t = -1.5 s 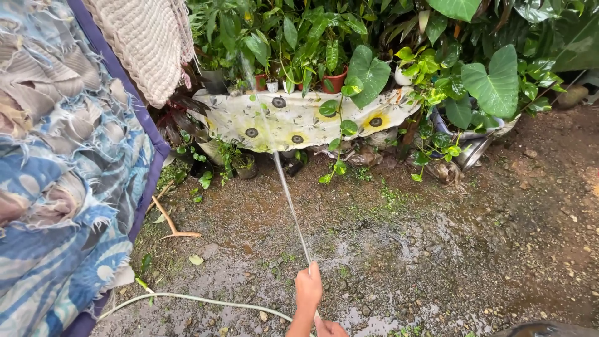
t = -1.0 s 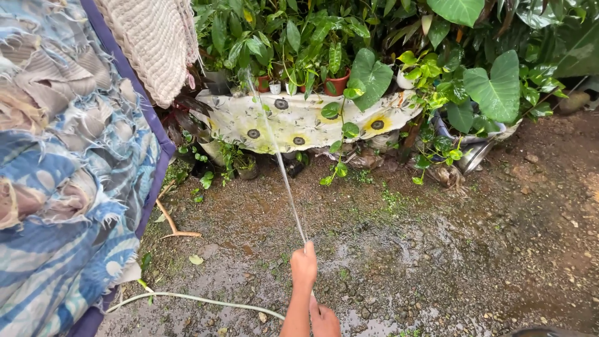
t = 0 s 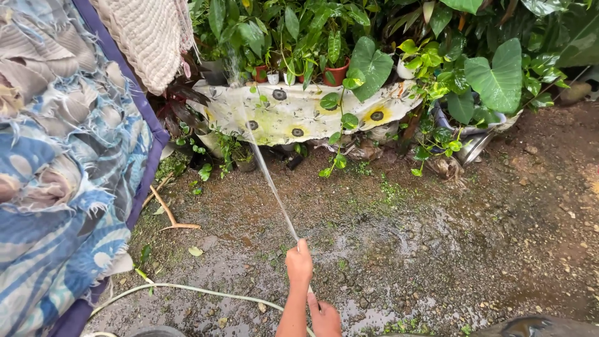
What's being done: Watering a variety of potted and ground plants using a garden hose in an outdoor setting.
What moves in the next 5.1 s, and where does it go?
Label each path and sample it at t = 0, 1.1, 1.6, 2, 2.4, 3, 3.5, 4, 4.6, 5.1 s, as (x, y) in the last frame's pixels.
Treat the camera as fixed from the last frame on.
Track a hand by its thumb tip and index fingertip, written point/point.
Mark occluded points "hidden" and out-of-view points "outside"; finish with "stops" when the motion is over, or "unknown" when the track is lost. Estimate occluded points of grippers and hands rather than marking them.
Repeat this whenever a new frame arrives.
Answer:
pale green garden hose: (311, 291) (318, 295) (317, 294) (325, 294) (318, 294) (323, 295) (328, 298) (325, 301) (326, 308) (332, 313)
left hand: (301, 241)/(305, 259) (323, 240)/(321, 259) (319, 239)/(318, 257) (335, 240)/(330, 259) (322, 239)/(320, 258) (327, 239)/(321, 257) (341, 242)/(337, 262) (337, 248)/(337, 266) (334, 251)/(335, 271) (353, 258)/(350, 278)
right hand: (311, 290)/(324, 313) (317, 288)/(317, 313) (316, 290)/(318, 313) (323, 290)/(318, 300) (319, 289)/(317, 313) (321, 291)/(318, 311) (326, 293)/(321, 313) (323, 297)/(316, 314) (324, 302)/(318, 320) (329, 305)/(322, 320)

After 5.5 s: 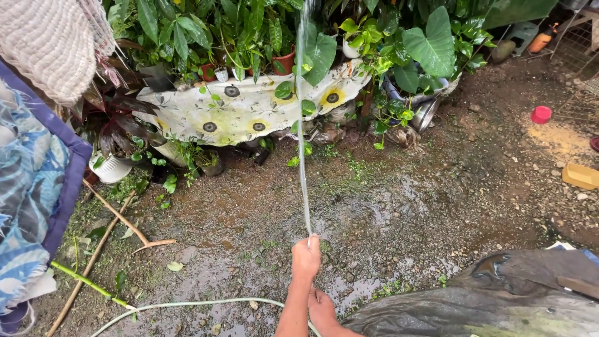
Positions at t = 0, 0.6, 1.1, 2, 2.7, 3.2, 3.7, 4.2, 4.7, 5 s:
pale green garden hose: (313, 290) (314, 287) (323, 292) (313, 291) (295, 293) (299, 291) (292, 292) (289, 292) stops
left hand: (315, 235)/(316, 253) (321, 236)/(321, 254) (342, 240)/(336, 259) (315, 237)/(316, 255) (279, 241)/(282, 261) (293, 237)/(294, 255) (278, 240)/(281, 260) (271, 242)/(278, 259) stops
right hand: (310, 284)/(304, 297) (311, 285)/(309, 299) (317, 288)/(315, 299) (310, 286)/(304, 298) (293, 288)/(305, 306) (298, 286)/(298, 305) (291, 287)/(302, 306) (287, 290)/(292, 308) stops

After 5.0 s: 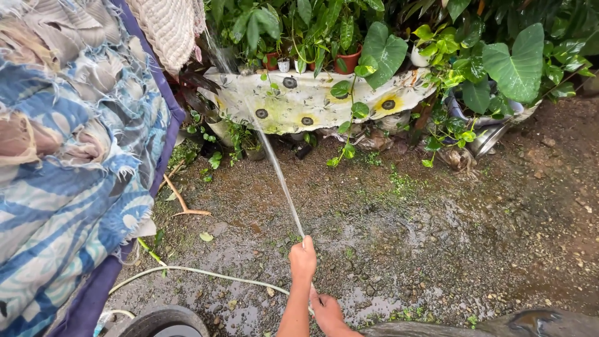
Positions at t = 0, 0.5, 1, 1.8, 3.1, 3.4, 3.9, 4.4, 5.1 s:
left hand: (307, 237)/(309, 255) (305, 236)/(307, 255) (310, 236)/(309, 255) (298, 238)/(301, 256) (303, 236)/(305, 256) (299, 236)/(302, 256) (306, 235)/(308, 254) (301, 235)/(304, 254) (292, 242)/(296, 258)
right hand: (311, 286)/(316, 308) (310, 286)/(315, 308) (311, 285)/(315, 306) (306, 286)/(313, 307) (308, 288)/(310, 305) (307, 285)/(314, 304) (308, 285)/(310, 289) (307, 283)/(311, 290) (304, 289)/(317, 293)

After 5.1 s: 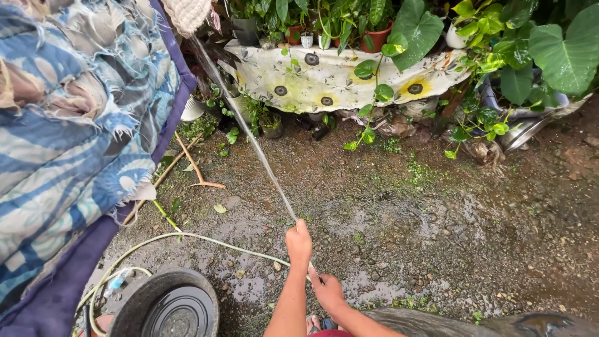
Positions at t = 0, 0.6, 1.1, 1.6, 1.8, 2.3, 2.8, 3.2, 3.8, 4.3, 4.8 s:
pale green garden hose: (312, 270) (311, 272) (311, 273) (309, 273) (309, 274) (312, 272) (324, 272) (329, 273) (327, 273) stops
left hand: (300, 221)/(303, 238) (298, 228)/(306, 242) (298, 228)/(306, 240) (298, 231)/(305, 240) (297, 230)/(304, 241) (302, 228)/(309, 239) (317, 223)/(322, 240) (323, 225)/(326, 241) (322, 227)/(325, 241) (322, 230)/(326, 243) (317, 232)/(320, 244)
right hand: (309, 268)/(321, 273) (311, 273)/(324, 279) (313, 276)/(319, 296) (311, 278)/(314, 297) (310, 276)/(319, 297) (314, 274)/(316, 296) (327, 276)/(331, 297) (334, 280)/(333, 299) (331, 280)/(331, 299) stops

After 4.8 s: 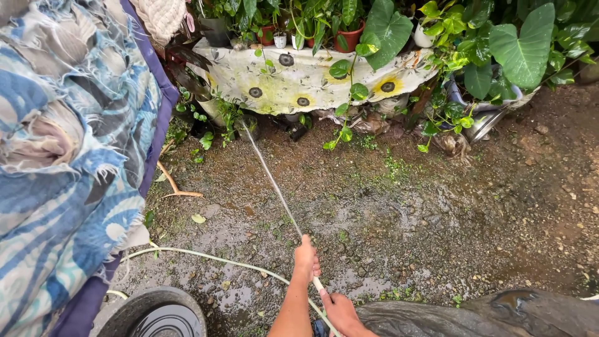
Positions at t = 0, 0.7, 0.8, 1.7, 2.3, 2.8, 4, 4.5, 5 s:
pale green garden hose: (317, 284) (317, 283) (317, 282) (313, 285) (314, 285) (314, 285) (294, 281) (288, 290) (284, 295)
left hand: (306, 239)/(311, 251) (306, 236)/(312, 250) (306, 236)/(312, 250) (300, 239)/(305, 253) (302, 240)/(307, 253) (301, 241)/(307, 254) (277, 233)/(285, 252) (266, 242)/(275, 260) (263, 247)/(272, 266)
right hand: (322, 290)/(326, 309) (322, 288)/(324, 307) (322, 288)/(324, 307) (318, 289)/(323, 309) (319, 289)/(323, 309) (318, 289)/(322, 308) (298, 283)/(302, 299) (292, 292)/(297, 308) (289, 296)/(295, 313)

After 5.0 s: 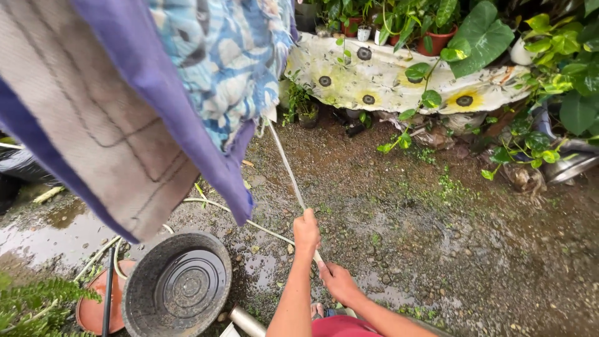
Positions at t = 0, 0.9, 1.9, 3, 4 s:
pale green garden hose: (317, 258) (325, 256) (330, 256) (360, 249) (383, 224)
left hand: (309, 210)/(313, 228) (317, 211)/(322, 225) (330, 206)/(332, 225) (382, 200)/(371, 214) (396, 173)/(400, 186)
right hand: (321, 262)/(321, 279) (327, 262)/(328, 278) (332, 259)/(329, 276) (360, 249)/(350, 260) (378, 250)/(372, 256)

